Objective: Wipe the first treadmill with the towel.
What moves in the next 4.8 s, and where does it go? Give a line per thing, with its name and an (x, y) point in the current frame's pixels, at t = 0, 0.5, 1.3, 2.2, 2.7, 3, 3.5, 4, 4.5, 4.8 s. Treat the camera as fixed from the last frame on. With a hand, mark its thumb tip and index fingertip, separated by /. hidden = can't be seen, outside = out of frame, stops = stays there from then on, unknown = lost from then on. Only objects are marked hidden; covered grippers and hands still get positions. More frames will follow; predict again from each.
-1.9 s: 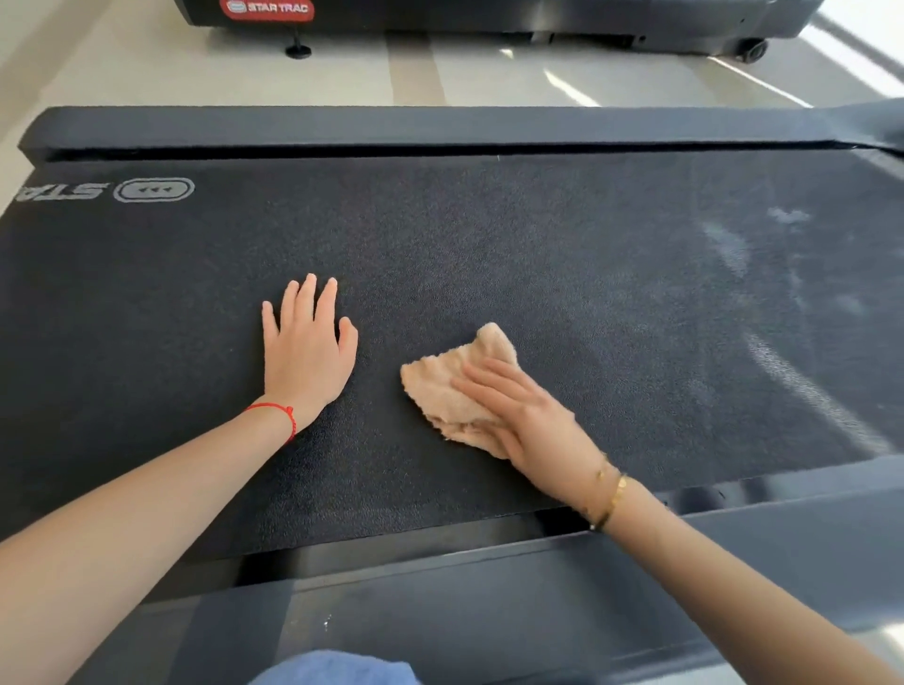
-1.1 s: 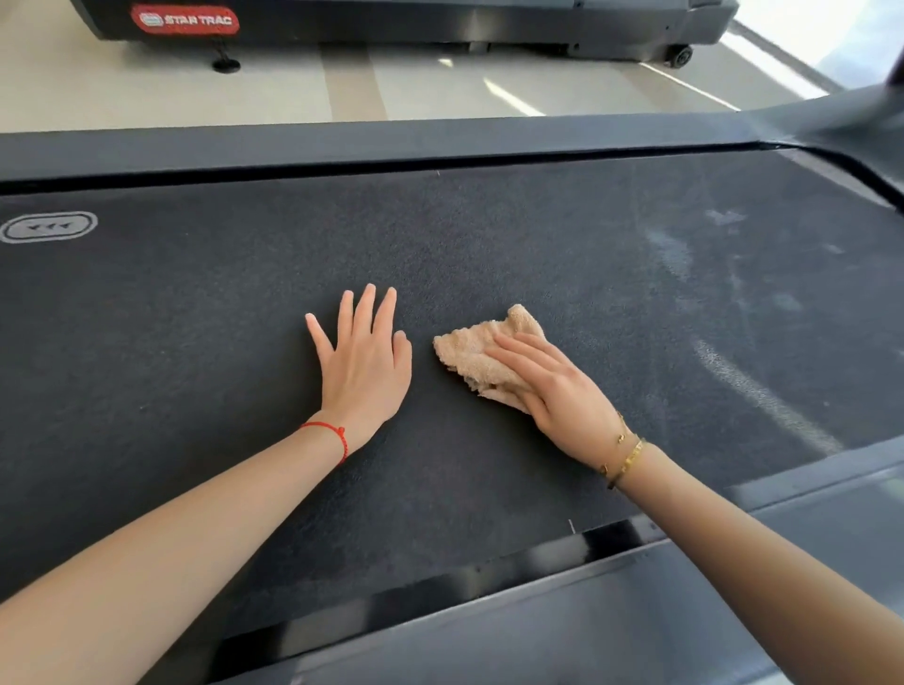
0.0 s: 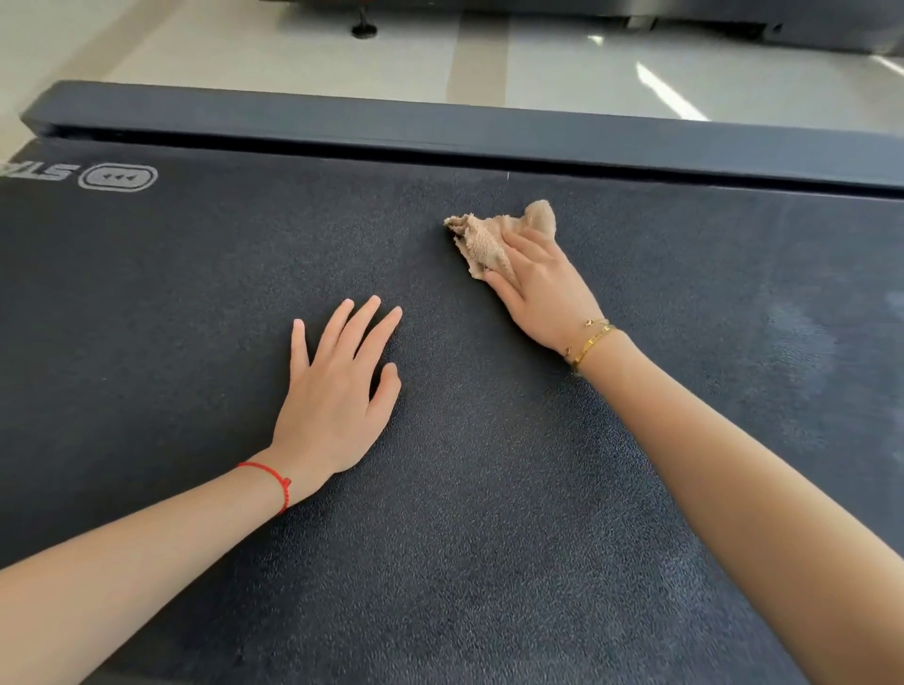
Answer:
beige towel: (500, 240) (515, 300) (558, 192) (560, 324) (537, 403) (445, 573) (511, 502) (612, 381) (646, 363) (549, 421)
left hand: (389, 364)/(392, 309) (391, 367)/(393, 311) (388, 363)/(393, 308) (387, 363)/(390, 310) (388, 378)/(386, 324) (389, 387)/(388, 335) stops
right hand: (489, 274)/(498, 246) (506, 343)/(492, 307) (537, 204)/(539, 180) (547, 368)/(554, 337) (535, 454)/(532, 411) (469, 654)/(447, 571) (508, 577)/(507, 503) (593, 412)/(586, 387) (633, 399)/(635, 367) (547, 472)/(549, 427)

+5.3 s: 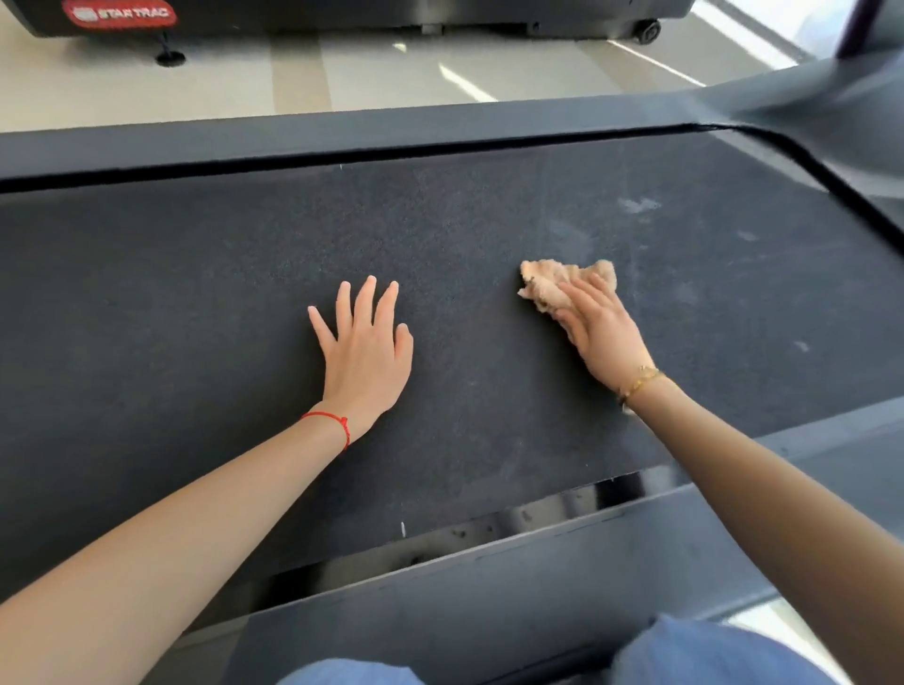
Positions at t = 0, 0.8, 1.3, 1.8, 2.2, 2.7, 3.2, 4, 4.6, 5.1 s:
beige towel: (566, 285) (499, 226) (516, 215) (508, 267) (480, 179) (453, 173) (513, 212) (531, 321) (525, 372) (537, 445)
left hand: (397, 324)/(388, 281) (435, 305)/(415, 271) (437, 306)/(415, 272) (439, 306)/(416, 272) (436, 307)/(412, 274) (434, 309)/(411, 274) (438, 305)/(415, 273) (432, 309)/(414, 271) (428, 333)/(416, 294) (429, 335)/(415, 297)
right hand: (561, 313)/(564, 294) (509, 250)/(499, 246) (514, 233)/(513, 219) (519, 297)/(506, 269) (482, 187)/(483, 191) (452, 186)/(454, 184) (518, 226)/(519, 222) (551, 346)/(529, 314) (553, 392)/(524, 364) (574, 472)/(535, 445)

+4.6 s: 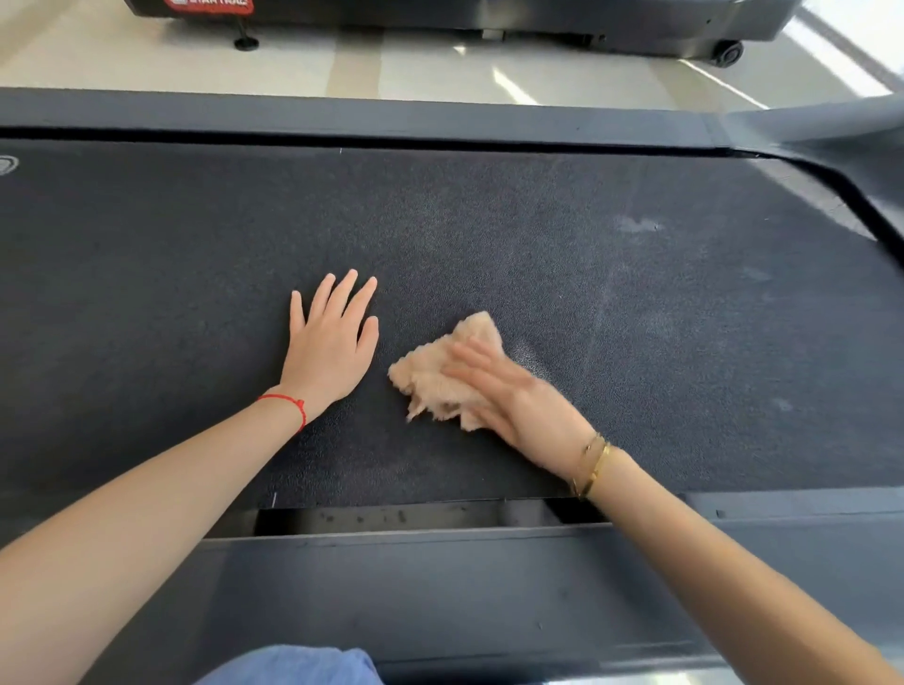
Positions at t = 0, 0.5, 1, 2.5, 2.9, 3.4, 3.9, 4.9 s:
beige towel: (448, 371) (428, 446) (495, 353) (531, 308) (567, 295) (627, 272) (612, 203) (597, 334)
left hand: (368, 317)/(367, 277) (369, 319)/(366, 280) (369, 320)/(365, 280) (370, 319)/(366, 280) (410, 300)/(410, 257) (497, 272)/(492, 233) (497, 275)/(488, 238) (496, 275)/(488, 239)
right hand: (469, 396)/(452, 364) (455, 481)/(431, 447) (482, 381)/(492, 327) (506, 324)/(512, 289) (540, 307)/(548, 280) (608, 282)/(613, 257) (602, 206)/(598, 220) (604, 354)/(584, 326)

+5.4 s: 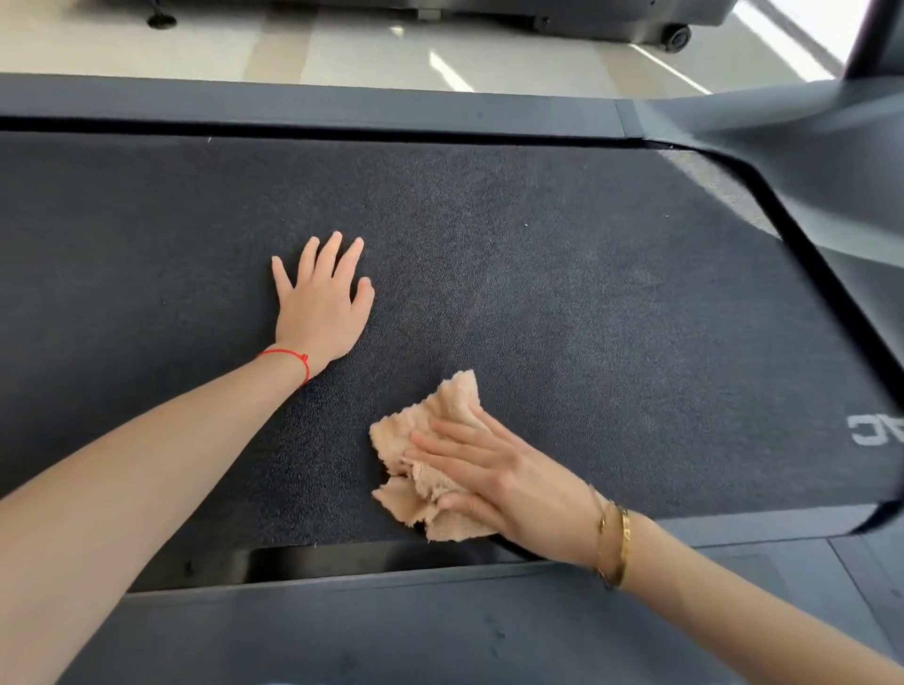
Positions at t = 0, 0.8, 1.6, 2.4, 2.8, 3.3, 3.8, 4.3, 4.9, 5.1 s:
beige towel: (435, 458) (484, 272) (510, 183) (513, 393) (578, 330) (619, 362) (644, 342) (602, 260) (584, 230) (608, 278)
left hand: (361, 278)/(355, 238) (360, 279)/(354, 238) (362, 278)/(355, 240) (361, 282)/(353, 244) (390, 308)/(384, 266) (489, 318)/(491, 273) (515, 296)/(511, 254) stops
right hand: (438, 488)/(417, 438) (480, 289)/(477, 262) (491, 190)/(504, 211) (496, 414)/(489, 372) (556, 340)/(561, 320) (596, 367)/(606, 351) (636, 357)/(625, 324) (593, 273)/(584, 257) (569, 243)/(562, 244) (597, 296)/(587, 273)

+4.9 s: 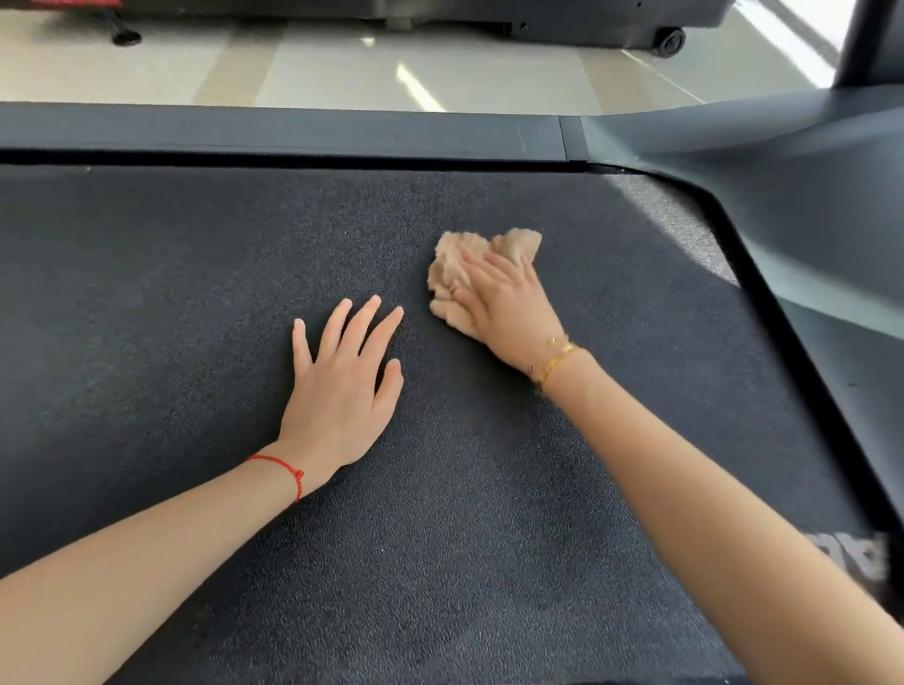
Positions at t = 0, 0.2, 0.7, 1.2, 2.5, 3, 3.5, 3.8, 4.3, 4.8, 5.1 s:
beige towel: (479, 277) (510, 334) (633, 252) (582, 207) (620, 438) (553, 531) (732, 566) (766, 528) (680, 404) (668, 258) (609, 208)
left hand: (392, 360)/(394, 312) (392, 360)/(394, 311) (444, 329)/(439, 278) (449, 326)/(439, 276) (439, 339)/(434, 294) (425, 370)/(424, 321) (428, 383)/(424, 329) (432, 383)/(427, 331) (479, 360)/(476, 309) (507, 338)/(499, 288) (512, 340)/(498, 288)
right hand: (448, 297)/(464, 290) (490, 359)/(490, 325) (611, 256)/(615, 239) (554, 208)/(566, 213) (596, 450)/(598, 410) (526, 564)/(535, 502) (667, 591)/(684, 521) (712, 531)/(724, 481) (652, 403)/(653, 400) (644, 263)/(646, 248) (594, 207)/(605, 209)

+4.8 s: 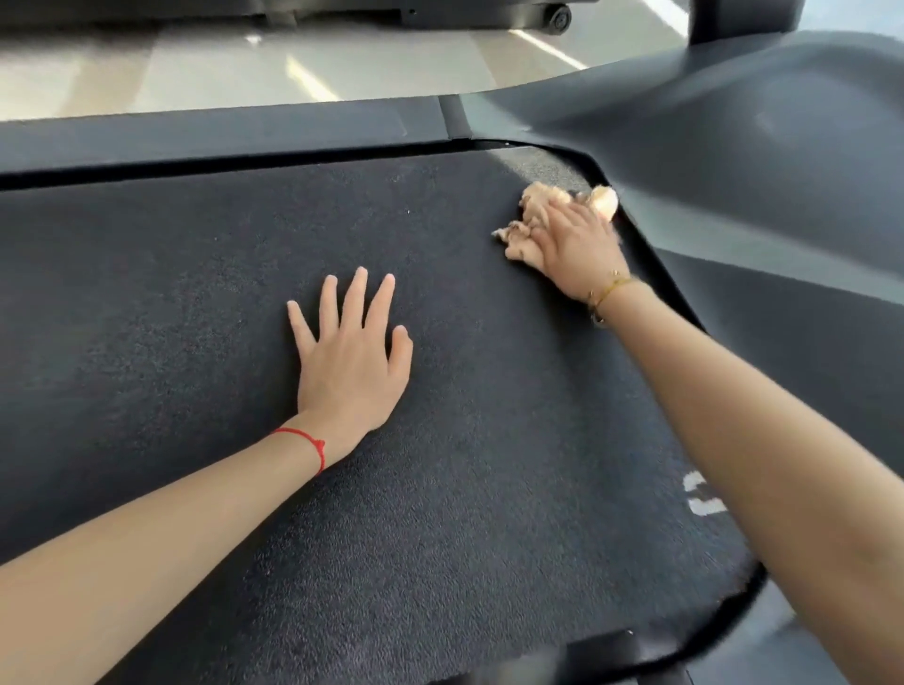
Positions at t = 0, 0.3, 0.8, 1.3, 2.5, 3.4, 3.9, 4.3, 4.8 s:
beige towel: (554, 222) (494, 180) (513, 221) (564, 280) (570, 513) (561, 375) (477, 292) (386, 258) (313, 197)
left hand: (396, 325)/(384, 274) (399, 326)/(384, 274) (400, 327)/(387, 278) (399, 326)/(386, 277) (371, 392)/(362, 335) (364, 392)/(354, 332) (305, 374)/(296, 316) stops
right hand: (530, 229)/(534, 215) (476, 179)/(492, 181) (477, 224)/(503, 245) (527, 293)/(544, 292) (543, 555)/(535, 495) (537, 393)/(541, 370) (457, 312)/(468, 303) (363, 267)/(382, 261) (297, 209)/(312, 205)

